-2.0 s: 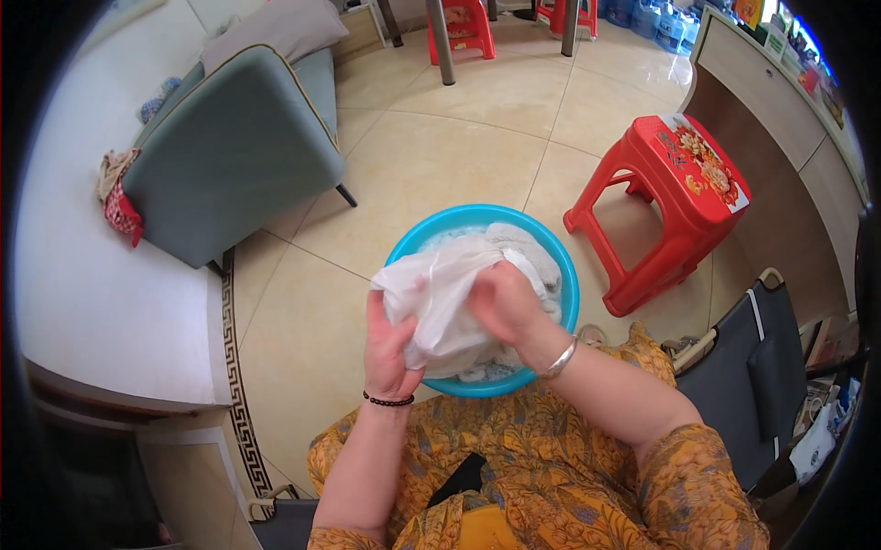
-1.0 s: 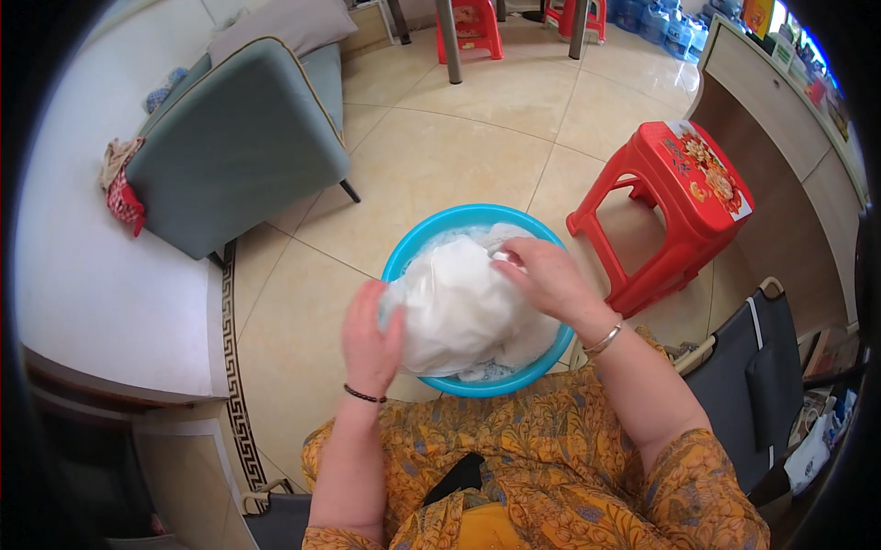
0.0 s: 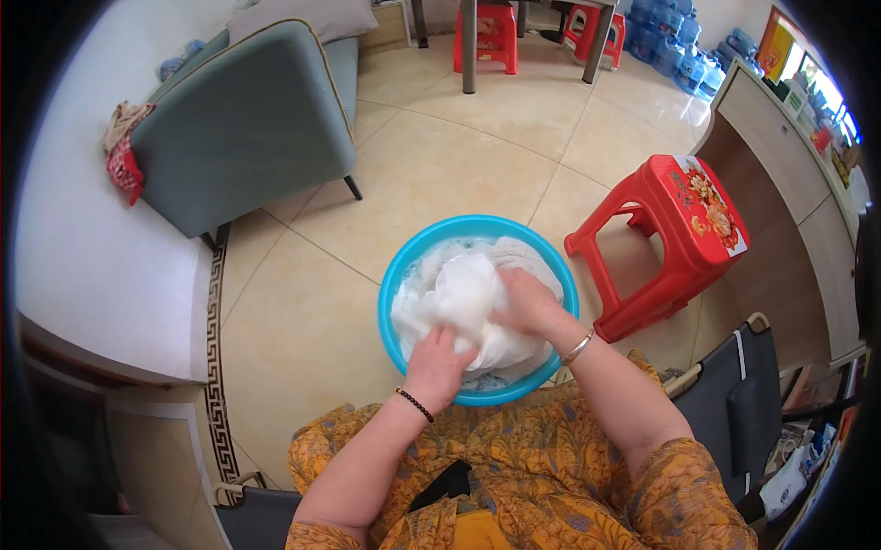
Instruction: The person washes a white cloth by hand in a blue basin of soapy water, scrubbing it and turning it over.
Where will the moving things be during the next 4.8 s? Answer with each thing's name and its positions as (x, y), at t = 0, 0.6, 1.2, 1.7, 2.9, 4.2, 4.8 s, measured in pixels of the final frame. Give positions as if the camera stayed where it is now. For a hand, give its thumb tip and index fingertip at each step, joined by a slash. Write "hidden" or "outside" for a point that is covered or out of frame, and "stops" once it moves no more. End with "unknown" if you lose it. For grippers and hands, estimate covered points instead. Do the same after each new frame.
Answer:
left hand: (459, 364)/(478, 350) (408, 314)/(422, 279) (470, 345)/(467, 290) (446, 353)/(459, 332) (444, 333)/(452, 315) (426, 292)/(428, 292) (407, 275)/(435, 280)
right hand: (491, 315)/(500, 275) (527, 246)/(519, 247) (482, 317)/(486, 284) (488, 304)/(498, 283) (503, 294)/(518, 260) (516, 231)/(512, 243) (468, 311)/(476, 285)

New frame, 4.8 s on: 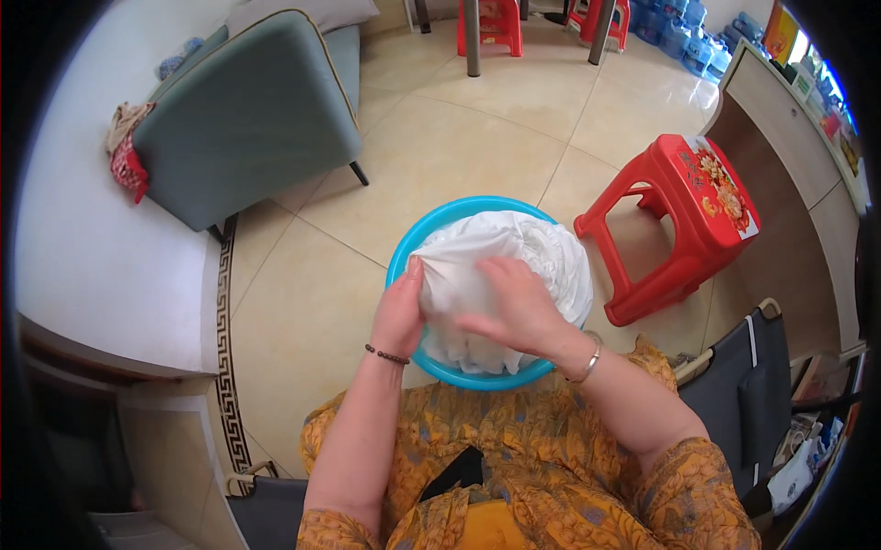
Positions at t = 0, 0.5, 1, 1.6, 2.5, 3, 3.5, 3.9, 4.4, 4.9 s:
left hand: (413, 258)/(442, 263) (467, 286)/(458, 270) (452, 273)/(477, 271) (451, 276)/(472, 278) (423, 260)/(420, 255) (454, 298)/(444, 266) (440, 284)/(437, 260) (459, 285)/(454, 266) (444, 274)/(452, 271) (378, 256)/(389, 255)
right hand: (475, 294)/(484, 267) (504, 245)/(490, 243) (464, 263)/(475, 273) (443, 289)/(456, 293) (553, 198)/(547, 196) (529, 249)/(536, 220) (516, 242)/(522, 209) (487, 288)/(490, 277) (499, 260)/(494, 248) (571, 219)/(566, 210)

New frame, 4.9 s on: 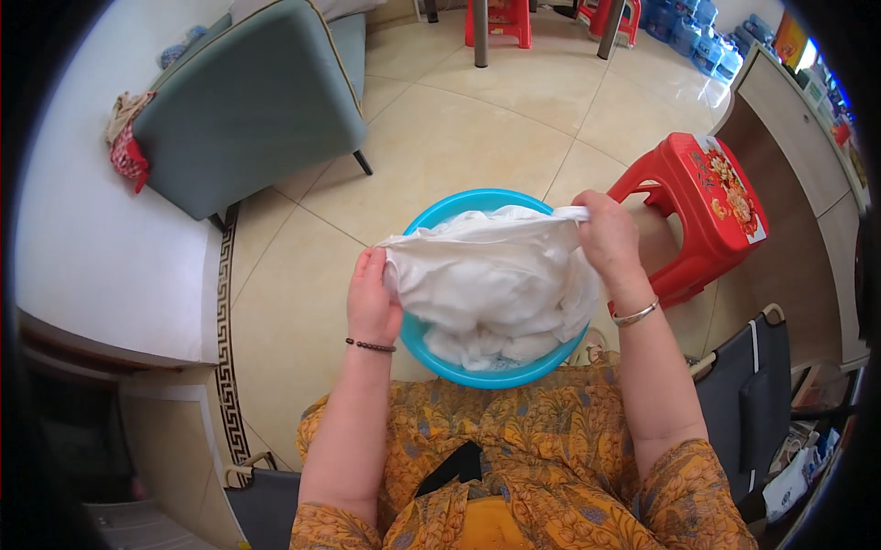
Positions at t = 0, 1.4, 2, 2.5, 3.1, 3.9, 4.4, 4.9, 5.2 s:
left hand: (381, 249)/(393, 247) (435, 281)/(448, 261) (412, 256)/(432, 254) (418, 265)/(425, 266) (360, 246)/(406, 221) (350, 262)/(373, 244) (449, 266)/(438, 248) (396, 252)/(414, 254) (394, 250)/(416, 251)
right hand: (580, 216)/(575, 206) (504, 233)/(504, 245) (487, 258)/(489, 261) (492, 268)/(482, 260) (466, 340)/(471, 334) (534, 236)/(525, 218) (546, 249)/(528, 258) (549, 216)/(547, 210) (521, 235)/(537, 215)

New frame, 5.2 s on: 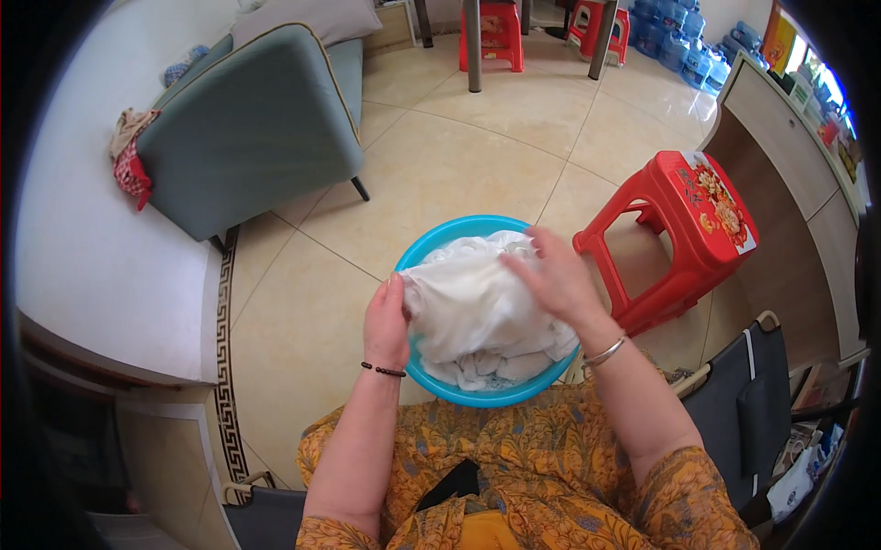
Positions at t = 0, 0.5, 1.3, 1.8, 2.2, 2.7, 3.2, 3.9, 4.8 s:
white cloth: (482, 302) (490, 302) (485, 304) (483, 301) (498, 294) (485, 295) (496, 289) (491, 289) (477, 302)
left hand: (392, 274)/(413, 275) (370, 281)/(385, 278) (391, 298)/(387, 284) (442, 308)/(437, 292) (417, 297)/(423, 289) (430, 292)/(409, 281) (447, 303)/(463, 299) (433, 287)/(461, 288) (404, 280)/(400, 261)
right hand: (512, 258)/(528, 239) (569, 243)/(570, 237) (556, 313)/(542, 309) (490, 298)/(495, 295) (557, 213)/(548, 215) (506, 269)/(513, 231) (437, 326)/(448, 329) (434, 328)/(442, 300) (499, 267)/(510, 252)

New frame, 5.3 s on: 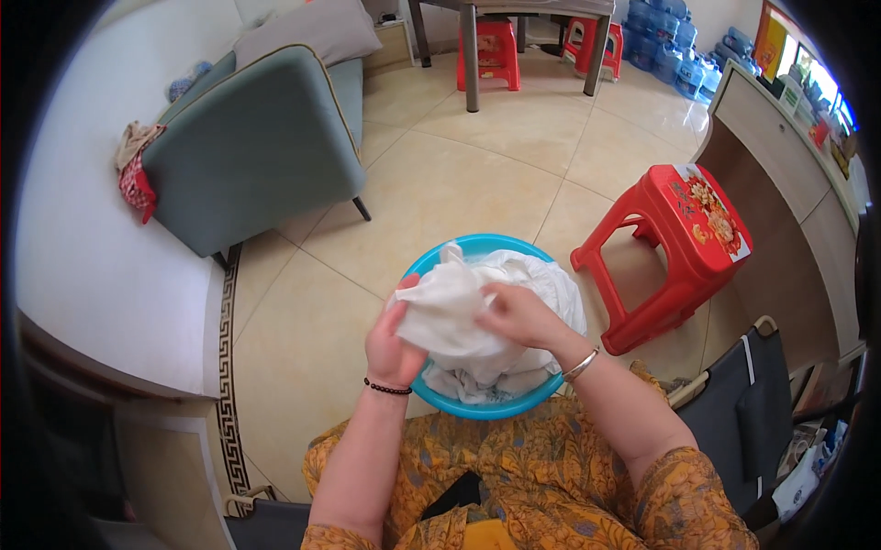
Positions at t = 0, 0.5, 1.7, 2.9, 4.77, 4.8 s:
white cloth: (475, 313) (491, 317) (491, 303) (485, 321) (496, 322) (496, 322)
left hand: (395, 297)/(413, 274) (423, 327)/(415, 313) (476, 341)/(474, 335) (420, 317)/(425, 301) (489, 392)/(467, 356) (491, 394)/(474, 360)
right hand: (480, 309)/(484, 291) (540, 284)/(531, 277) (540, 226)/(523, 221) (534, 270)/(533, 271) (574, 289)/(563, 291) (572, 287)/(561, 287)

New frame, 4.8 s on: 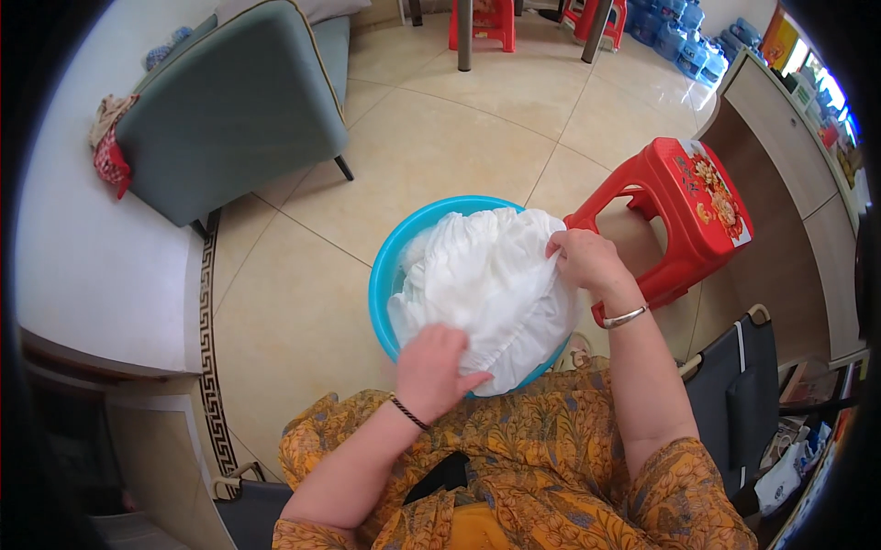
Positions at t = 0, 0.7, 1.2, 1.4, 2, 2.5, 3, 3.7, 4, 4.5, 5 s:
white cloth: (485, 291) (457, 289) (465, 287) (479, 283) (478, 282) (470, 277) (492, 270) (484, 266) (479, 277) (481, 283) (471, 285)
left hand: (479, 371)/(461, 334) (370, 277)/(379, 262) (372, 269)/(376, 262) (395, 274)/(388, 260) (400, 282)/(395, 265) (403, 293)/(397, 267) (430, 322)/(444, 331) (422, 296)/(413, 283) (393, 295)/(393, 286) (425, 335)/(407, 287) (384, 279)/(389, 270)
right hand: (568, 258)/(556, 257) (480, 317)/(494, 272) (494, 283)/(474, 264) (525, 239)/(513, 222) (516, 258)/(508, 231) (498, 259)/(514, 228) (452, 291)/(444, 262) (476, 297)/(469, 270) (466, 345)/(457, 332) (466, 369)/(453, 352) (462, 357)/(463, 332)

